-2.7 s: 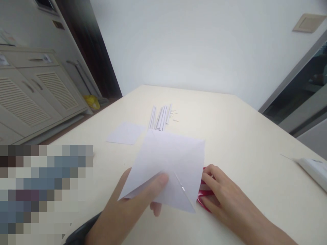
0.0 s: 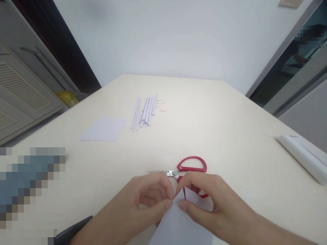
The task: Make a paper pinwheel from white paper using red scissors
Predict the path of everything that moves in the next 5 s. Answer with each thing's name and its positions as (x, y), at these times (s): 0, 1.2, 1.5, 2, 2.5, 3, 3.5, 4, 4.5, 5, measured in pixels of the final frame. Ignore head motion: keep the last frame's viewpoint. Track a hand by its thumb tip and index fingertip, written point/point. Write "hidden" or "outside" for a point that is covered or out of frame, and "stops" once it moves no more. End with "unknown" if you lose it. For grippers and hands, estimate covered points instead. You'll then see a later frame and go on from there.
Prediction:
white paper square with diagonal slits: (181, 225) (176, 233) (177, 236) (178, 235) (177, 232) (172, 227) (172, 228) (177, 233) (178, 234) (176, 231)
left hand: (179, 198)/(169, 205) (178, 201)/(174, 209) (179, 200)/(177, 210) (180, 201)/(174, 215) (181, 194)/(175, 208) (175, 189)/(170, 200) (177, 191)/(174, 205) (172, 199)/(177, 212) (176, 200)/(177, 217) (175, 197)/(175, 213)
right hand: (183, 203)/(177, 201) (186, 202)/(181, 206) (188, 204)/(178, 211) (192, 202)/(181, 209) (189, 199)/(180, 206) (188, 198)/(176, 200) (189, 198)/(176, 197) (178, 208)/(182, 209) (178, 207)/(184, 212) (180, 198)/(183, 206)

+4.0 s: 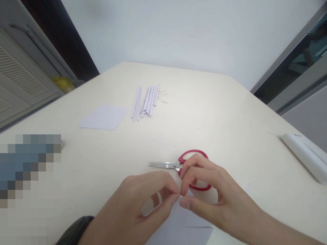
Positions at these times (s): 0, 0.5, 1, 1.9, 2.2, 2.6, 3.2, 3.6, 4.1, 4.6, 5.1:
left hand: (173, 192)/(179, 205) (178, 193)/(178, 210) (177, 190)/(176, 205) (179, 194)/(177, 206) (177, 194)/(177, 208) (173, 198)/(175, 210) (175, 199)/(177, 209) (179, 201)/(173, 216) (179, 200)/(175, 213) (177, 196)/(173, 211) (179, 194)/(176, 206)
right hand: (179, 201)/(184, 202) (180, 200)/(186, 205) (182, 191)/(185, 200) (181, 191)/(187, 202) (180, 192)/(186, 203) (181, 195)/(186, 204) (181, 194)/(186, 202) (182, 195)/(186, 206) (185, 199)/(180, 205) (188, 197)/(185, 203) (186, 192)/(186, 200)

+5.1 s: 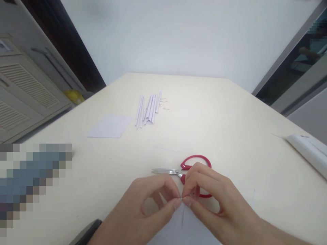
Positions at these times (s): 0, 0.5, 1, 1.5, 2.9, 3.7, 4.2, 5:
white paper square with diagonal slits: (182, 229) (179, 229) (181, 230) (177, 231) (188, 234) (186, 236) (184, 239) (182, 233)
left hand: (181, 200)/(179, 213) (178, 200)/(175, 213) (177, 198)/(178, 209) (186, 199)/(184, 205) (185, 228)/(181, 219) (185, 221)/(184, 225) (187, 222)/(179, 229) (185, 206)/(180, 211)
right hand: (188, 198)/(188, 206) (185, 199)/(187, 209) (188, 203)/(186, 207) (189, 203)/(185, 208) (189, 224)/(192, 205) (187, 219)/(191, 210) (188, 220)/(190, 213) (185, 205)/(189, 208)

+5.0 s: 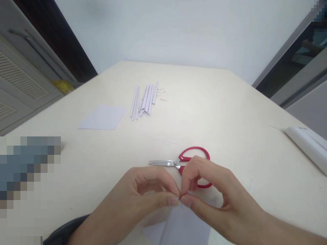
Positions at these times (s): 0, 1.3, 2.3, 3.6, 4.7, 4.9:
white paper square with diagonal slits: (180, 225) (165, 221) (159, 215) (165, 221) (155, 215) (150, 211)
left hand: (183, 198)/(179, 203) (174, 198)/(181, 204) (168, 195)/(177, 199) (165, 190)/(177, 200) (159, 178)/(166, 186) (159, 171)/(162, 180)
right hand: (184, 197)/(188, 200) (189, 200)/(191, 202) (181, 202)/(185, 203) (185, 191)/(185, 200) (194, 171)/(191, 164) (196, 167)/(196, 164)

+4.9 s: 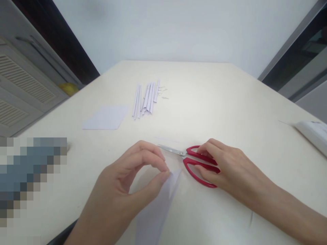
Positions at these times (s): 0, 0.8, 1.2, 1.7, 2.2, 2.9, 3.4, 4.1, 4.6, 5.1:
white paper square with diagonal slits: (155, 211) (156, 209) (155, 213) (155, 213) (158, 214) (158, 216) (162, 218) (166, 218) (164, 219) (163, 215)
red-handled scissors: (189, 157) (199, 169) (190, 181) (190, 181) (192, 182) (192, 185) (195, 187) (197, 187) (197, 189) (201, 174)
left hand: (162, 170)/(165, 179) (165, 170)/(167, 180) (171, 179)/(169, 183) (171, 177)/(168, 186) (173, 178)/(171, 182) (168, 178)/(169, 184) (172, 181)/(171, 193) (174, 184)/(176, 192) (173, 184)/(172, 196) (167, 182)/(172, 188)
right hand: (200, 165)/(200, 162) (189, 213)/(196, 182) (194, 193)/(193, 183) (196, 190)/(193, 182) (190, 186)/(194, 181) (197, 193)/(192, 183) (211, 195)/(197, 186) (211, 192)/(197, 183) (211, 192)/(201, 186) (205, 181)/(209, 184)

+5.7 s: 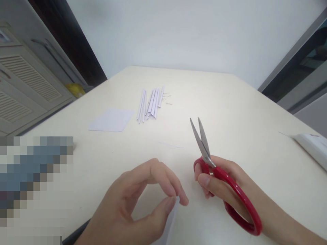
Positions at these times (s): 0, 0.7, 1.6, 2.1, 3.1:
white paper square with diagonal slits: (166, 228) (164, 218) (175, 191) (201, 235) (183, 234)
red-handled scissors: (212, 168) (208, 174) (211, 160) (200, 188) (189, 166)
left hand: (173, 201)/(173, 207) (174, 170)/(167, 183) (158, 149)/(165, 163) (192, 220)/(192, 219) (184, 202)/(180, 214)
right hand: (191, 179)/(205, 188) (189, 196)/(200, 197) (196, 173)/(207, 176) (194, 210)/(199, 202) (199, 175)/(193, 167)

